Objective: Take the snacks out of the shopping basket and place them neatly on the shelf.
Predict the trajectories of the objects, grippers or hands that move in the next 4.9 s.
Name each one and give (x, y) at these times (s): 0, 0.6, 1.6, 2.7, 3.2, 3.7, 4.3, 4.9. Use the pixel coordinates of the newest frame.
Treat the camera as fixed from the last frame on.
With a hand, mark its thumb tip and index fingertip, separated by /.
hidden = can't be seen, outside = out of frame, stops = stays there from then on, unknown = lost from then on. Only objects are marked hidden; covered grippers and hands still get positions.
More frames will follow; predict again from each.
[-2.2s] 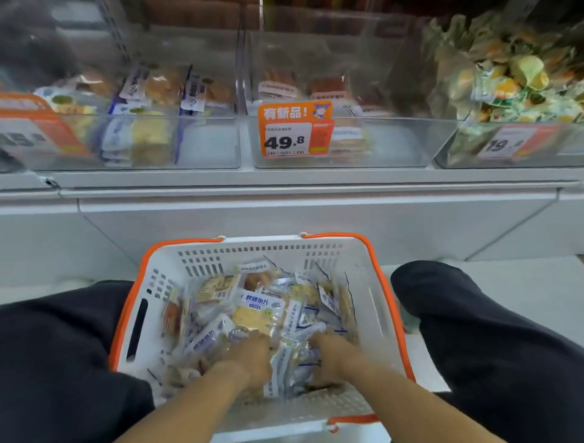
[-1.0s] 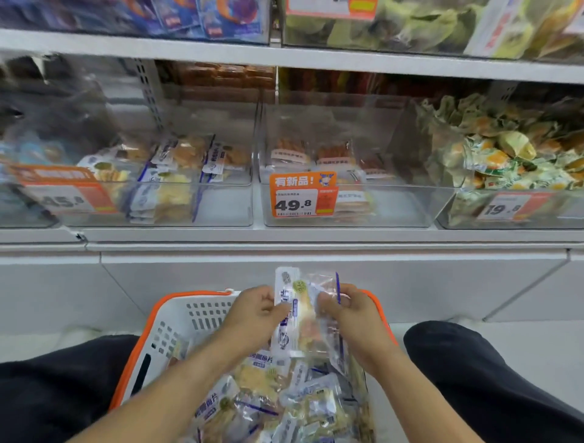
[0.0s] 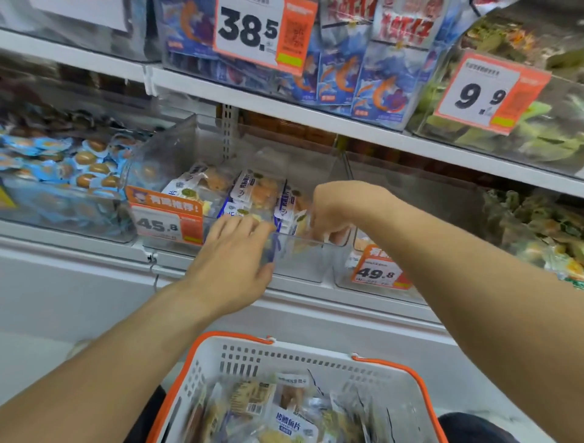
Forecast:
blue-and-white packet of golden fish slices: (306, 236) (298, 252) (301, 256) stops
clear snack packet with white label strip: hidden hidden hidden (347, 408) (523, 346) (497, 249) (461, 275) (465, 293)
left hand: (274, 260)/(274, 228) (275, 256)/(277, 223) outside (336, 412)/(332, 409) (478, 357)/(471, 328) (390, 295)/(398, 257) (390, 290)/(400, 261) (391, 271)/(398, 247)
right hand: (314, 238)/(325, 231) (297, 238)/(275, 232) outside (357, 401)/(361, 400) (492, 369)/(507, 343) (499, 262)/(514, 235) (483, 274)/(454, 256) (479, 245)/(481, 222)

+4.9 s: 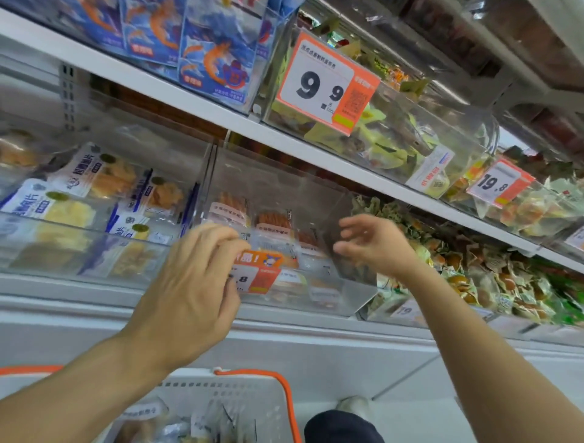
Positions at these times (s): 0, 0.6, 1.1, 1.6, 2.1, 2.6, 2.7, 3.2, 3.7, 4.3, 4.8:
blue-and-white packet of pale fish slices: hidden outside outside outside (167, 434) (133, 184) (127, 174) (129, 232) (131, 248) stops
left hand: (231, 279)/(243, 251) outside outside (149, 425)/(157, 431) (165, 416)/(169, 395) (95, 200)/(91, 174) (97, 183)/(81, 164) (108, 209)/(104, 206) (64, 208)/(75, 220) (70, 173)/(77, 179) outside
right hand: (335, 249)/(340, 226) outside outside outside outside/(208, 390) (116, 260)/(174, 169) (108, 233)/(156, 173) (122, 260)/(111, 183) (162, 233)/(123, 220) (121, 221)/(111, 173) outside

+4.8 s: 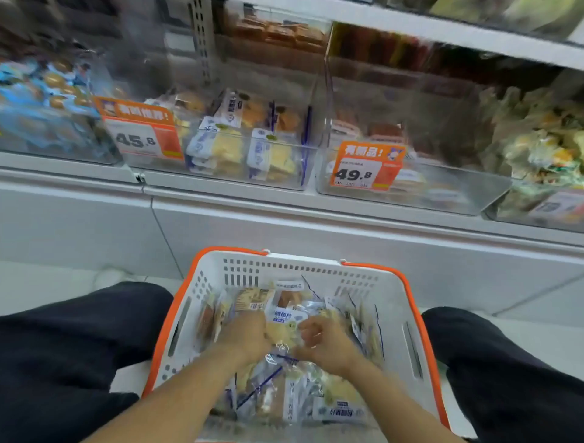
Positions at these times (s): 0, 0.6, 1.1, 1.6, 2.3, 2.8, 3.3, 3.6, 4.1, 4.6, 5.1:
blue-and-white packet of golden fish strips: (265, 370) (265, 382) (303, 324) (316, 230) (240, 107) (183, 101) stops
left hand: (266, 335)/(263, 336) (261, 361)/(260, 359) (286, 318)/(274, 310) (291, 221)/(286, 231) (197, 153)/(179, 126) (188, 142)/(170, 127) (189, 141)/(170, 125) (188, 143)/(172, 126) (187, 150)/(171, 131) stops
right hand: (294, 352)/(303, 336) (271, 371)/(279, 379) (330, 303)/(332, 308) (319, 262)/(340, 224) (249, 120)/(259, 107) (189, 114)/(207, 104) (228, 128)/(241, 102) (218, 122)/(236, 100) (246, 156)/(250, 121) (229, 161)/(235, 124) (249, 170)/(254, 129)

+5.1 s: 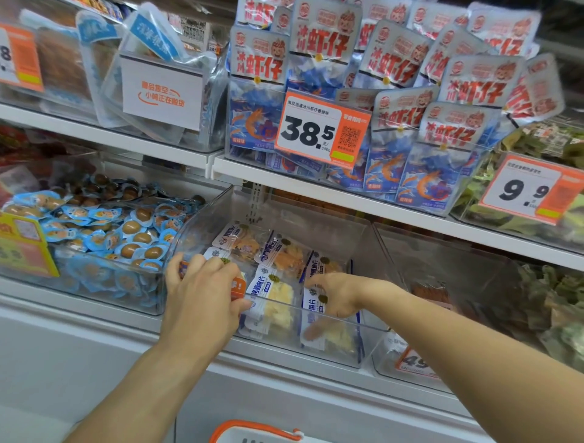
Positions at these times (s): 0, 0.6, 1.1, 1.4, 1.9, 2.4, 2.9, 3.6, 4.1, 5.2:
blue-and-white packet of yellow fish slices: hidden hidden hidden hidden hidden hidden hidden outside outside (356, 264)
left hand: (249, 307)/(235, 291) (250, 309)/(236, 293) (248, 311)/(236, 293) (249, 310)/(236, 294) (249, 314)/(237, 292) (284, 365)/(286, 367) outside outside outside (324, 300)/(306, 277)
right hand: (305, 335)/(305, 279) (309, 333)/(308, 282) (325, 285)/(323, 288) (291, 258)/(299, 254) (289, 259)/(298, 262) (354, 393)/(353, 387) outside outside outside (369, 304)/(377, 261)

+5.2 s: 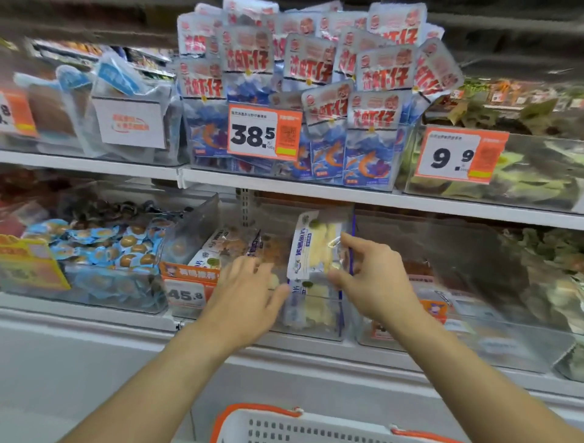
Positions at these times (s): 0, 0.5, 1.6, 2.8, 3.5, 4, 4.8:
blue-and-white packet of yellow fish slices: (321, 245) (309, 260) (315, 254) stops
blue-and-white packet of golden fish fillet: hidden hidden hidden outside (342, 315) (319, 290) (354, 320)
left hand: (287, 278)/(276, 262) (275, 303)/(276, 281) (279, 347)/(279, 351) outside (299, 312)/(311, 294) (307, 286)/(302, 264) (327, 409)/(332, 396)
right hand: (328, 276)/(335, 239) (309, 281)/(305, 258) (307, 327)/(300, 317) outside (313, 359)/(314, 300) (350, 308)/(348, 260) (371, 381)/(362, 357)

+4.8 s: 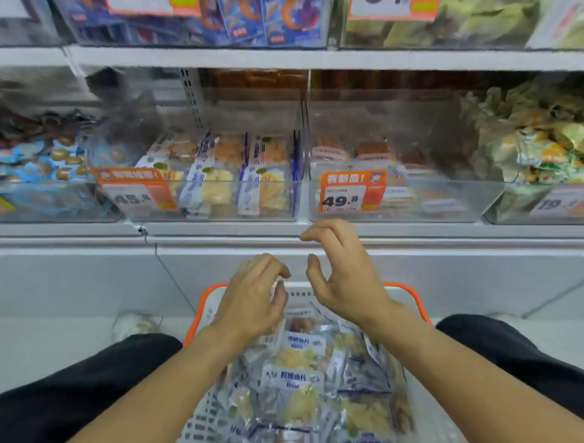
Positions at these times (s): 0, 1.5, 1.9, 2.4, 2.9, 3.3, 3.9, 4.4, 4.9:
blue-and-white packet of pale fish slices: (292, 397) (293, 285) (245, 140) (266, 180) (268, 196) (266, 190) stops
blue-and-white packet of yellow fish slices: (299, 353) (299, 353) (299, 353) (299, 353) (299, 353) (299, 353) (304, 358) (317, 357) (332, 301)
left hand: (282, 283)/(286, 272) (285, 285)/(282, 275) (244, 158)/(211, 117) (275, 185)/(273, 164) (296, 179)/(293, 181) (308, 282)/(305, 271) (294, 412)/(302, 373) (313, 400)/(324, 375) (319, 305)/(320, 298)
right hand: (314, 254)/(305, 236) (315, 279)/(324, 268) (369, 211)/(369, 198) (367, 200)/(370, 179) (365, 198)/(368, 179) (367, 188)/(371, 172) (314, 363)/(307, 338) (328, 358)/(329, 360) (333, 279)/(337, 279)

